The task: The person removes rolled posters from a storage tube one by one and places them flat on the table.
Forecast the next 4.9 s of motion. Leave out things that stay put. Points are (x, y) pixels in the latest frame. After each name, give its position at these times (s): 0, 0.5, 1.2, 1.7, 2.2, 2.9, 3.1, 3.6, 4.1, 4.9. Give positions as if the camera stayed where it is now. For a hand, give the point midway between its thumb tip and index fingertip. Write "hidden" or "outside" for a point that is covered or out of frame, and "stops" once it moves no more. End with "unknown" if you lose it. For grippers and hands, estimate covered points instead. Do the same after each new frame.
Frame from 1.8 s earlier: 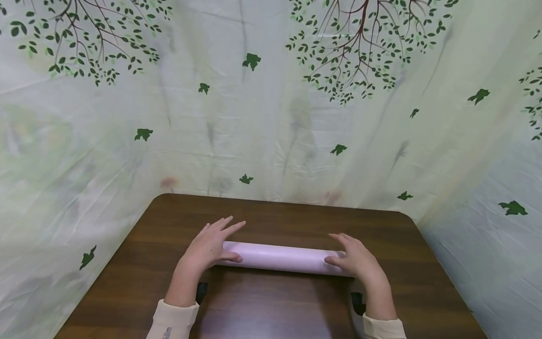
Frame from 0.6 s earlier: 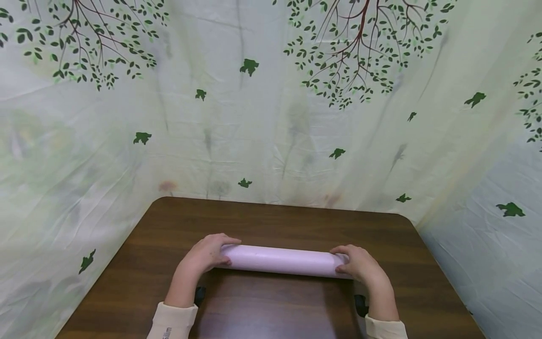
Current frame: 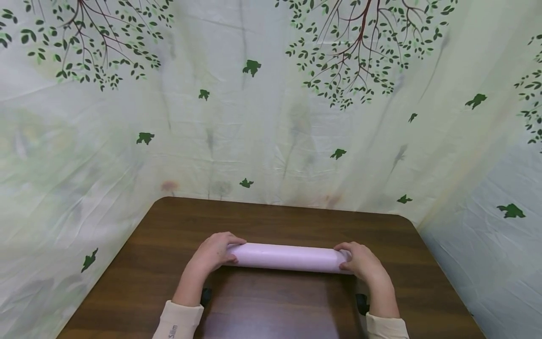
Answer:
pink storage tube: (288, 258) (293, 253) (301, 249) (307, 248) (312, 247) (320, 247) (322, 248) (327, 248) stops
left hand: (235, 251) (240, 248) (248, 245) (255, 245) (260, 245) (268, 246) (270, 246) (275, 246) (277, 245) (271, 244)
right hand: (330, 260) (333, 254) (339, 249) (341, 246) (323, 241) (297, 244) (292, 245) (283, 246) (281, 248) (280, 250)

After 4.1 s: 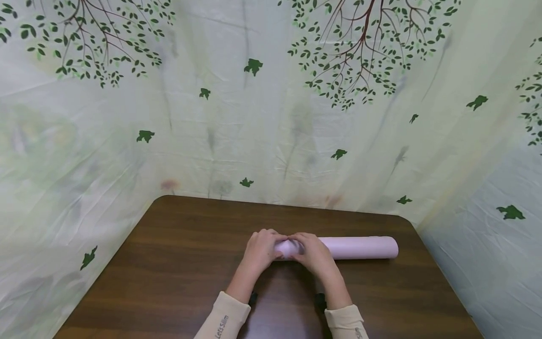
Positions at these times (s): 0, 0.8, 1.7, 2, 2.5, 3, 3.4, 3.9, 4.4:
pink storage tube: (330, 248) (330, 249) (332, 249) (332, 248) (333, 248) (334, 249) (337, 248) (341, 249) (342, 248)
left hand: (278, 245) (272, 243) (259, 245) (258, 246) (255, 248) (252, 249) (251, 248) (248, 248) (245, 248)
right hand: (281, 247) (281, 249) (283, 248) (283, 248) (284, 248) (285, 248) (288, 248) (291, 248) (293, 247)

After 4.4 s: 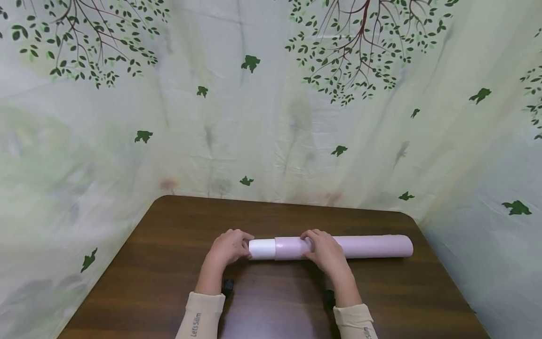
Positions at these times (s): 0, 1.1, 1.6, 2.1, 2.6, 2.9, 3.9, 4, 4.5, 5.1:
pink storage tube: (344, 247) (348, 247) (350, 247) (351, 247) (352, 246) (354, 246) (356, 246) stops
left hand: (245, 248) (241, 248) (239, 248) (236, 248) (235, 248) (234, 248) (231, 248) (231, 249) (227, 248) (222, 248)
right hand: (294, 247) (297, 247) (299, 247) (300, 247) (302, 246) (303, 246) (305, 246) stops

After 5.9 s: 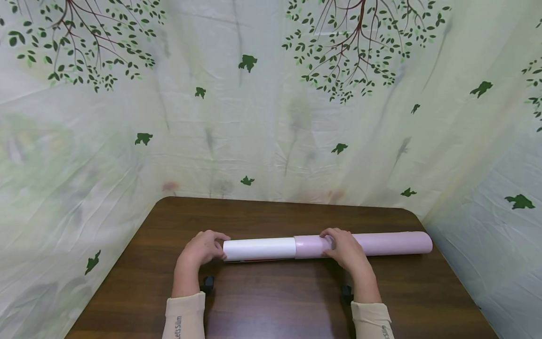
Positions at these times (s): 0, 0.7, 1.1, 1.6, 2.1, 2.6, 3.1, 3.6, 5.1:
left hand: (219, 248) (217, 250) (216, 250) (214, 250) (210, 250) (206, 250) (203, 250) (200, 249) (193, 251)

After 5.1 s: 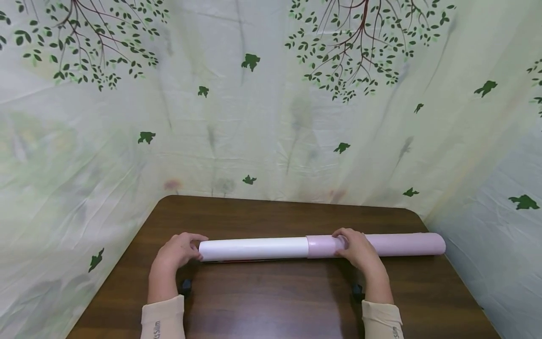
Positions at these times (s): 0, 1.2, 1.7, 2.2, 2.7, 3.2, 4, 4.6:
pink storage tube: (377, 245) (381, 246) (385, 247) (389, 252) (392, 259) stops
left hand: (196, 250) (178, 252) (172, 252) (169, 253) (171, 252) (178, 252) stops
right hand: (326, 245) (330, 245) (333, 244) (335, 243) (334, 239) (335, 237) (375, 246) (415, 262)

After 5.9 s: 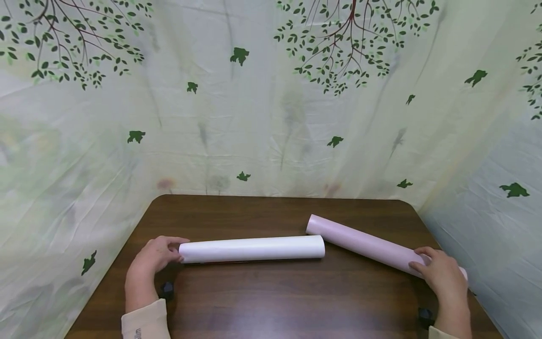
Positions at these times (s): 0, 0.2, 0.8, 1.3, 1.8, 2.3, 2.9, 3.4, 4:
pink storage tube: (382, 250) (378, 249) (368, 242) (358, 238) (350, 234) (342, 232) (332, 228) (323, 224) (314, 222)
white rolled poster: (252, 249) (253, 249) (260, 249) (264, 250) (266, 250) (269, 250) (271, 250) (274, 250) (280, 248)
left hand: (177, 251) (179, 250) (185, 249) (189, 248) (193, 247) (195, 247) (197, 247) (201, 246) (207, 246)
right hand: (403, 257) (400, 254) (389, 248) (378, 243) (370, 238) (363, 234) (352, 228) (344, 224) (333, 221)

